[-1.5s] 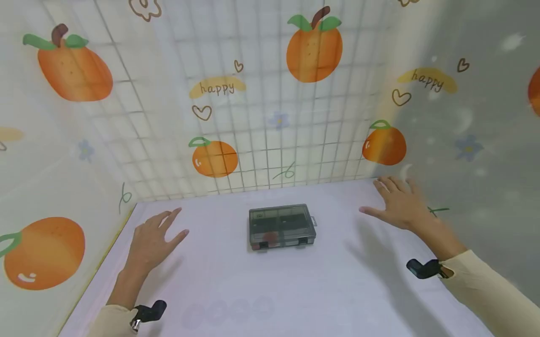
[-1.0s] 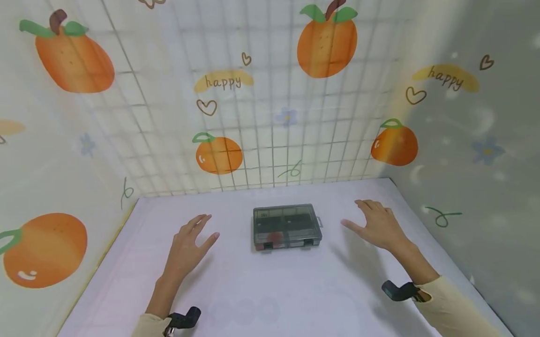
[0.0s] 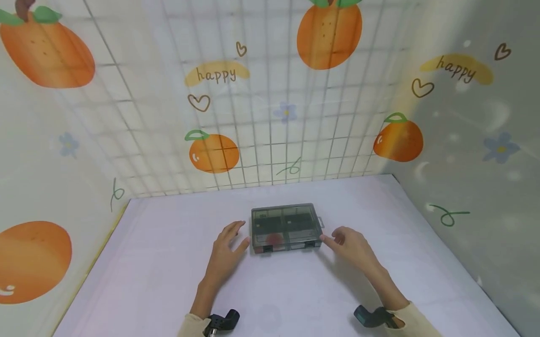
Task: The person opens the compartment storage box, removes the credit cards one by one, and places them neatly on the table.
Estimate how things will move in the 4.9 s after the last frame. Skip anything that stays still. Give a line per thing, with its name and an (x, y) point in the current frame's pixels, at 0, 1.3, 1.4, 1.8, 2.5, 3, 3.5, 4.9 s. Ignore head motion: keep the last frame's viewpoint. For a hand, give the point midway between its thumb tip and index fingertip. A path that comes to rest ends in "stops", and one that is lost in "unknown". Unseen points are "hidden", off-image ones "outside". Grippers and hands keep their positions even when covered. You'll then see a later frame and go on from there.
right hand: (325, 238) (306, 246) (306, 247) (305, 246) (305, 244) (307, 251) (289, 256) (269, 262)

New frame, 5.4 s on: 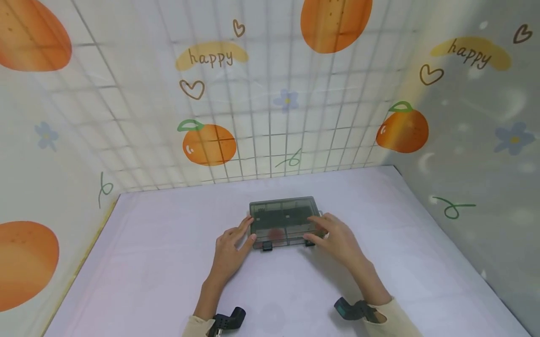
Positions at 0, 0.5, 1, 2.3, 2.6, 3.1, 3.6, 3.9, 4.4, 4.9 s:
right hand: (303, 230) (316, 230) (317, 224) (316, 178) (316, 168) (310, 161) (305, 166) (304, 171) (303, 179) (309, 173)

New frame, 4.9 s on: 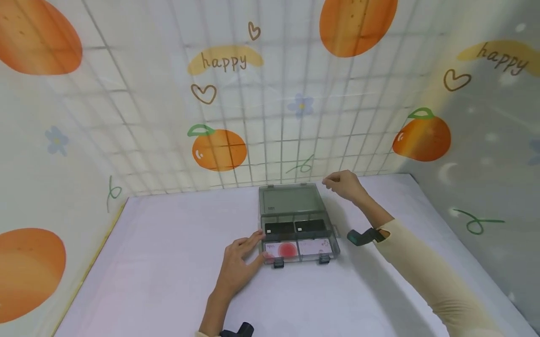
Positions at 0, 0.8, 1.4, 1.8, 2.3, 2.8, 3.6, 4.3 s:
right hand: (322, 181) (295, 227) (288, 231) (293, 228) (291, 227) (290, 220) (293, 222) (286, 222)

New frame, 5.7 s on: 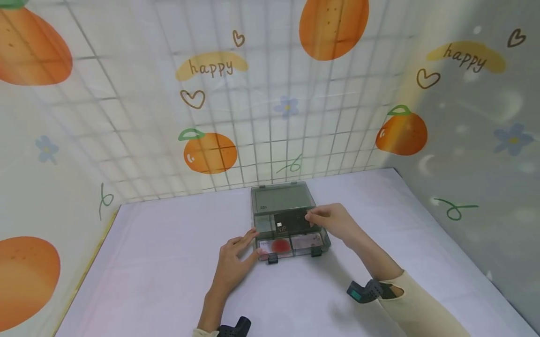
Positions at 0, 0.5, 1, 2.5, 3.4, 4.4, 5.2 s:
black credit card: (292, 221) (294, 239) (291, 258) (281, 282) stops
right hand: (304, 216) (307, 234) (303, 252) (293, 278) (295, 271) (284, 244) (286, 239)

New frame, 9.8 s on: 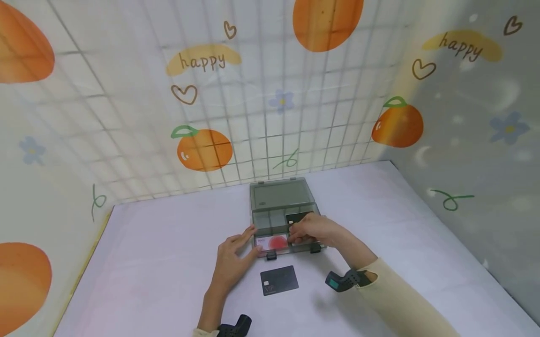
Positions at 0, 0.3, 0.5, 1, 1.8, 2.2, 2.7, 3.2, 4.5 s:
white and red credit card: (273, 242) (272, 243) (272, 243) (272, 242) (272, 234) (285, 226) (309, 238) (317, 258) (315, 271)
right hand: (288, 234) (287, 232) (286, 231) (288, 232) (279, 229) (296, 222) (321, 233) (327, 254) (326, 268)

